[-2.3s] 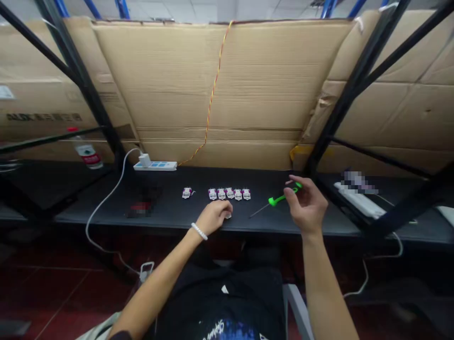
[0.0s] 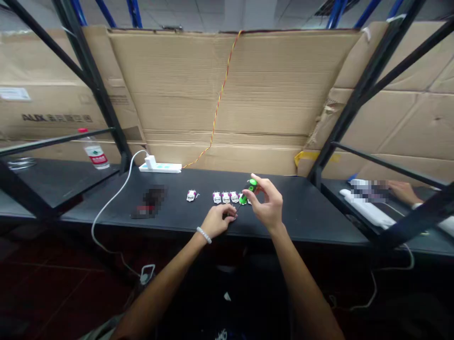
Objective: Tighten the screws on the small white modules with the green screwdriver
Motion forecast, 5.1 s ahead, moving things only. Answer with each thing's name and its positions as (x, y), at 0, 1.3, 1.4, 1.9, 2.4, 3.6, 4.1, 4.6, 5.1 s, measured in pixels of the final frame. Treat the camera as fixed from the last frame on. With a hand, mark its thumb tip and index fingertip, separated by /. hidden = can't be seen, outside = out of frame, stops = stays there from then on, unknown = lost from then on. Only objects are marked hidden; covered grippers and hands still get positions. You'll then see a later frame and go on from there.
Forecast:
right hand: (245, 191)/(249, 176) (243, 192)/(244, 174) (242, 192)/(244, 175) (238, 187)/(243, 174) (240, 187)/(240, 171) (243, 184)/(236, 168) (238, 186)/(237, 172) (243, 184)/(239, 171) (248, 183)/(241, 168)

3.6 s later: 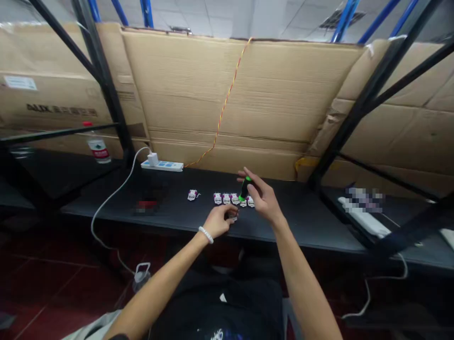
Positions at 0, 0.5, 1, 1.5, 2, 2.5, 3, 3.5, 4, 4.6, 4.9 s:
green and black screwdriver: (243, 196) (244, 198) (243, 197) (243, 197) (244, 197) (243, 198) (243, 198) (244, 198) (245, 198) (257, 203) (267, 210)
small white module: (233, 217) (233, 217) (233, 217) (233, 218) (233, 218) (232, 218) (232, 218) (233, 217) (232, 218) (214, 210) (208, 199)
left hand: (233, 221)/(239, 214) (233, 222)/(239, 213) (233, 221)/(239, 213) (233, 222)/(239, 214) (233, 221)/(239, 214) (233, 221)/(239, 213) (233, 222)/(239, 214) (233, 221)/(239, 214) (232, 221)/(239, 214) (211, 215)/(223, 206) (206, 203)/(213, 196)
right hand: (246, 186)/(240, 170) (241, 188)/(241, 174) (246, 185)/(242, 172) (251, 185)/(245, 170) (243, 187)/(243, 176) (244, 188)/(244, 171) (249, 185)/(244, 170) (240, 189)/(241, 176) (241, 186)/(245, 177) (262, 189)/(265, 184) (273, 197)/(276, 191)

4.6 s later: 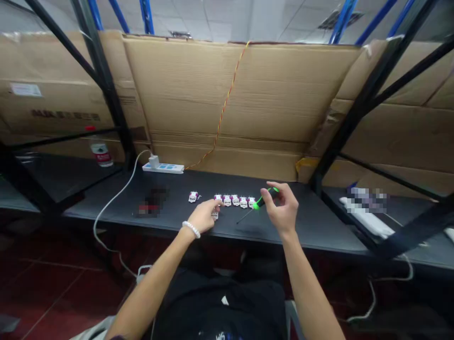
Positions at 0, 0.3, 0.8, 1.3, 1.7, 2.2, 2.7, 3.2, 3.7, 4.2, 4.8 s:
green and black screwdriver: (258, 205) (267, 212) (273, 212) (273, 213) (273, 214) (277, 213) (280, 216) (292, 224) (266, 237) stops
small white module: (215, 212) (209, 201) stops
small white module: (193, 196) (193, 196) (194, 199) (207, 218) (232, 222) stops
tiny metal screw: (200, 196) (200, 196) (200, 196) (200, 196) (200, 196) (205, 195) (209, 193) (214, 192) (241, 221) stops
left hand: (212, 217)/(224, 208) (207, 206)/(213, 198) (192, 201)/(196, 195) (205, 223)/(210, 214) (227, 217)/(229, 212) (201, 196)/(200, 195) (199, 197)/(203, 197) (214, 190)/(212, 191) (238, 220)/(239, 221) (239, 223)/(237, 213) (235, 223)/(238, 217)
right hand: (262, 191)/(265, 185) (273, 199)/(276, 193) (280, 198)/(284, 193) (280, 199)/(284, 194) (278, 201)/(280, 195) (282, 200)/(285, 194) (285, 204)/(289, 198) (291, 209)/(287, 198) (247, 225)/(243, 224) (246, 228)/(242, 225) (247, 228)/(244, 229)

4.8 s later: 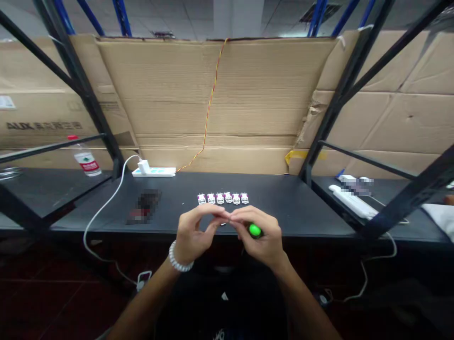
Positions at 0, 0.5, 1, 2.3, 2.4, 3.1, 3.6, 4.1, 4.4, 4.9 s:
left hand: (223, 219)/(223, 213) (235, 224)/(228, 211) (234, 220)/(235, 218) (227, 220)/(227, 225) (226, 220)/(227, 225) (228, 220)/(228, 225) (233, 219)/(231, 217) (229, 216)/(231, 215) (231, 217)/(233, 214) (237, 225)/(237, 222)

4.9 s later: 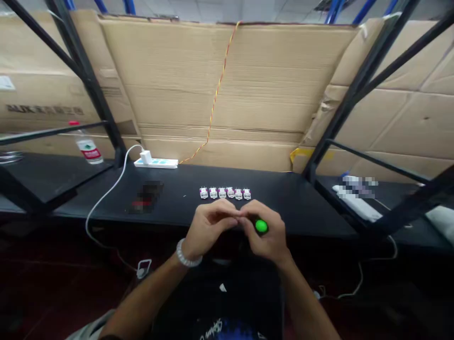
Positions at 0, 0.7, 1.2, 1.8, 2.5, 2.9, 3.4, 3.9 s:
green and black screwdriver: (260, 229) (263, 229) (265, 228) (261, 228) (259, 229) (257, 229) (258, 236) (272, 227)
left hand: (242, 221)/(242, 217) (235, 211)/(235, 206) (232, 203)/(233, 206) (238, 206)/(235, 214) (237, 208)/(234, 216) (235, 208)/(233, 217) (238, 212)/(232, 224) (233, 211)/(229, 226)
right hand: (241, 218)/(239, 219) (246, 218)/(243, 220) (246, 215)/(243, 216) (244, 214)/(240, 214) (243, 215)/(235, 214) (241, 216)/(236, 215) (240, 220)/(235, 219) (255, 214)/(251, 213)

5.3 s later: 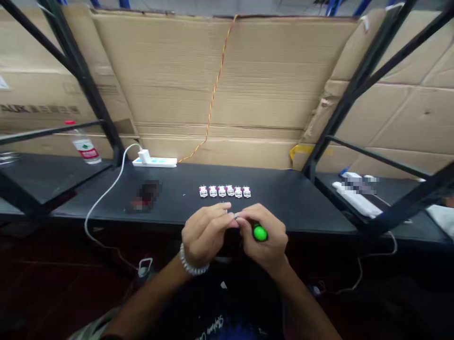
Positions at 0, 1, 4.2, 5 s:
green and black screwdriver: (258, 232) (259, 231) (277, 269) (257, 230)
tiny metal screw: (236, 217) (235, 225) (249, 260) (235, 215)
left hand: (231, 219)/(236, 220) (229, 224)/(236, 230) (246, 268)/(249, 262) (229, 215)/(233, 220)
right hand: (239, 218)/(236, 221) (235, 226)/(237, 227) (249, 260)/(248, 264) (237, 220)/(234, 216)

